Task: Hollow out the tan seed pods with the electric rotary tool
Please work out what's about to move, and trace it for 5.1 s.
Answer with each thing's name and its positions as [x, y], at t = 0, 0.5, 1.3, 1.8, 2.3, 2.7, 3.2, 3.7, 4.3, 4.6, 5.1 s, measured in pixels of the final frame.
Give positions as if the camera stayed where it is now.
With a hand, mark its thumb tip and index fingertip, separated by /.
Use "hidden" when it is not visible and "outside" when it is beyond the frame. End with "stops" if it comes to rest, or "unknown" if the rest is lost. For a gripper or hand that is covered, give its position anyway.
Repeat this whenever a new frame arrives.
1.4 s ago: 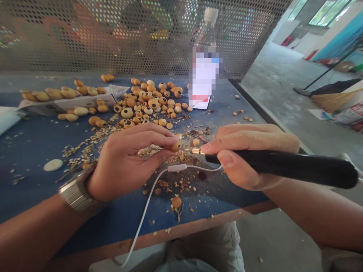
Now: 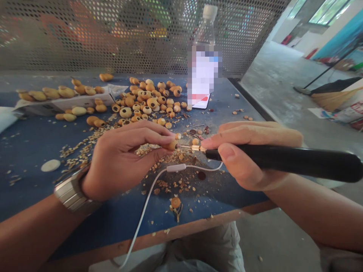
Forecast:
black electric rotary tool with white cord: [280, 159] [283, 158] [295, 142] [213, 137] [209, 135] [210, 136] [212, 142] [216, 147] [228, 143] [227, 148] [237, 133]
tan seed pod with a hole: [171, 144] [172, 144] [165, 133] [161, 127] [165, 133] hidden hidden hidden hidden [162, 144] [156, 144]
left hand: [166, 149]/[172, 147] [168, 149]/[172, 147] [166, 140]/[166, 132] [163, 135]/[166, 124] [167, 143]/[169, 129] [175, 165]/[176, 165] [177, 170]/[173, 168] [180, 172]/[176, 168] [167, 142]/[168, 147] [170, 146]/[170, 145] [170, 146]/[172, 143]
right hand: [215, 145]/[205, 153] [218, 144]/[207, 152] [216, 142]/[208, 133] [203, 141]/[196, 135] [204, 139]/[196, 132] [200, 141]/[195, 133] [194, 140]/[191, 138] [198, 152]/[192, 144] [207, 155]/[206, 150] [199, 155]/[203, 154] [212, 159]/[215, 135]

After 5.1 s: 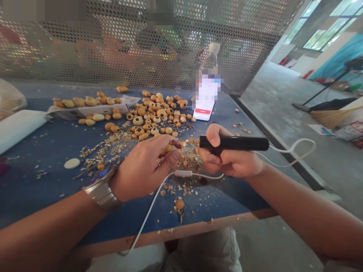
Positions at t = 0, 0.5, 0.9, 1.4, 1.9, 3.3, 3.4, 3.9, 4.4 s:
black electric rotary tool with white cord: [234, 144] [224, 147] [229, 148] [233, 151] [229, 153] [226, 159] [225, 158] [222, 158] [207, 153]
tan seed pod with a hole: [167, 149] [174, 150] [179, 148] [181, 147] [184, 153] [185, 157] [185, 157] [184, 155] [182, 162]
small round seed pod cap: hidden hidden [202, 142] [196, 146] [195, 154] [195, 153] [195, 154] [193, 154] hidden
left hand: [179, 151]/[180, 149] [179, 154]/[180, 148] [183, 154]/[182, 145] [187, 153]/[184, 144] [188, 160]/[187, 152] [188, 166]/[185, 160] [189, 167]/[185, 160] [187, 163]/[185, 154] [181, 167]/[185, 164]
right hand: [214, 163]/[217, 144] [203, 146]/[209, 136] [200, 151]/[215, 134] [201, 154]/[215, 136] [198, 162]/[210, 140] [196, 163]/[202, 144] [196, 164]/[202, 144] [195, 163]/[197, 143] [192, 155]/[190, 146]

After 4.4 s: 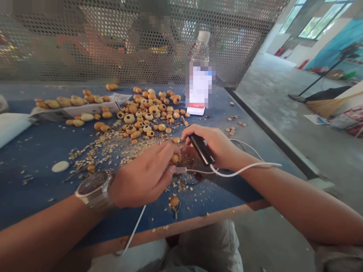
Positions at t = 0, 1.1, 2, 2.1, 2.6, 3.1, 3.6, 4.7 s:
black electric rotary tool with white cord: [200, 148] [236, 122] [263, 148] [264, 155] [256, 161] [255, 163] [256, 163] [257, 165]
tan seed pod with a hole: [174, 159] [174, 165] [171, 151] [172, 152] [175, 155] stops
left hand: [173, 164]/[177, 160] [176, 170]/[177, 169] [175, 154]/[181, 149] [176, 154]/[182, 150] [175, 158]/[185, 150] [175, 159]/[185, 150] [174, 158]/[185, 151] [175, 159]/[185, 154]
right hand: [184, 151]/[183, 142] [217, 113]/[204, 126] [218, 148]/[209, 147] [216, 150]/[210, 152] [209, 156]/[201, 161] [208, 156]/[200, 163] [208, 158]/[200, 163] [208, 161]/[202, 166]

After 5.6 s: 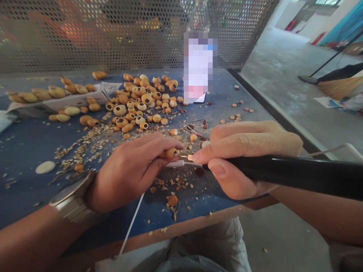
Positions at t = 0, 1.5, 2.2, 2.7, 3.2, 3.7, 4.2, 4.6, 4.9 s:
black electric rotary tool with white cord: [284, 172] [288, 174] [286, 173] [286, 173] [290, 174] [292, 170] [246, 127] [195, 144] [189, 143]
left hand: [170, 156]/[181, 150] [170, 156]/[181, 152] [169, 155]/[181, 151] [171, 156]/[180, 151] [169, 156]/[181, 152] [169, 155]/[176, 152] [174, 166]/[174, 161] [176, 165]/[174, 162] [170, 157]/[172, 158]
right hand: [207, 164]/[198, 169] [209, 162]/[199, 165] [210, 164]/[200, 170] [213, 160]/[203, 165] [210, 161]/[201, 169] [212, 157]/[204, 167] [201, 122]/[198, 102] [182, 148]/[176, 135] [181, 151]/[174, 138]

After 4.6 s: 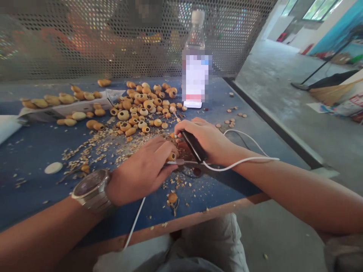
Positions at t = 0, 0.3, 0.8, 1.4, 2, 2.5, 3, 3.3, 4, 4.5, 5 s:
black electric rotary tool with white cord: [193, 145] [188, 145] [212, 143] [213, 145] [215, 147] [213, 148] [197, 141] [239, 121] [265, 123] [263, 130] [276, 148]
tan seed pod with a hole: [172, 156] [166, 150] [166, 144] [167, 149] [169, 149] [170, 148] [171, 158] [170, 157] [169, 157] [168, 151] [170, 151]
left hand: [176, 164]/[174, 161] [171, 156]/[173, 157] [173, 150]/[170, 140] [180, 158]/[168, 148] [179, 158]/[170, 149] [177, 155]/[171, 147] [173, 166]/[173, 163] [175, 165]/[174, 160] [178, 161]/[174, 158] [178, 160]/[174, 153] [175, 153]/[180, 150]
right hand: [182, 149]/[176, 137] [180, 152]/[174, 140] [183, 145]/[181, 125] [179, 151]/[182, 126] [180, 152]/[181, 133] [181, 150]/[179, 129] [182, 143]/[178, 133] [220, 111]/[193, 125] [245, 111]/[207, 133] [215, 132]/[202, 139] [211, 146]/[203, 149]

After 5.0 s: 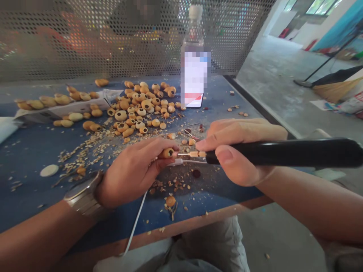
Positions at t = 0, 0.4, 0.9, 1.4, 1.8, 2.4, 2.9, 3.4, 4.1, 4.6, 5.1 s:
black electric rotary tool with white cord: [281, 153] [267, 164] [266, 165] [265, 164] [265, 163] [266, 162] [267, 159] [266, 159] [267, 158] [265, 158] [263, 160]
left hand: [172, 156]/[178, 152] [172, 159]/[181, 150] [172, 159]/[182, 151] [172, 160]/[182, 151] [174, 160]/[183, 152] [173, 159]/[182, 154] [173, 160]/[181, 155] [173, 159]/[181, 152] [173, 159]/[179, 154] [171, 159]/[178, 155] [165, 159]/[177, 156]
right hand: [209, 150]/[199, 153] [203, 158]/[196, 162] [202, 158]/[197, 168] [203, 157]/[199, 168] [203, 158]/[198, 168] [202, 159]/[198, 168] [202, 157]/[198, 165] [202, 155]/[198, 163] [202, 153]/[198, 161] [203, 155]/[202, 166] [204, 157]/[200, 166]

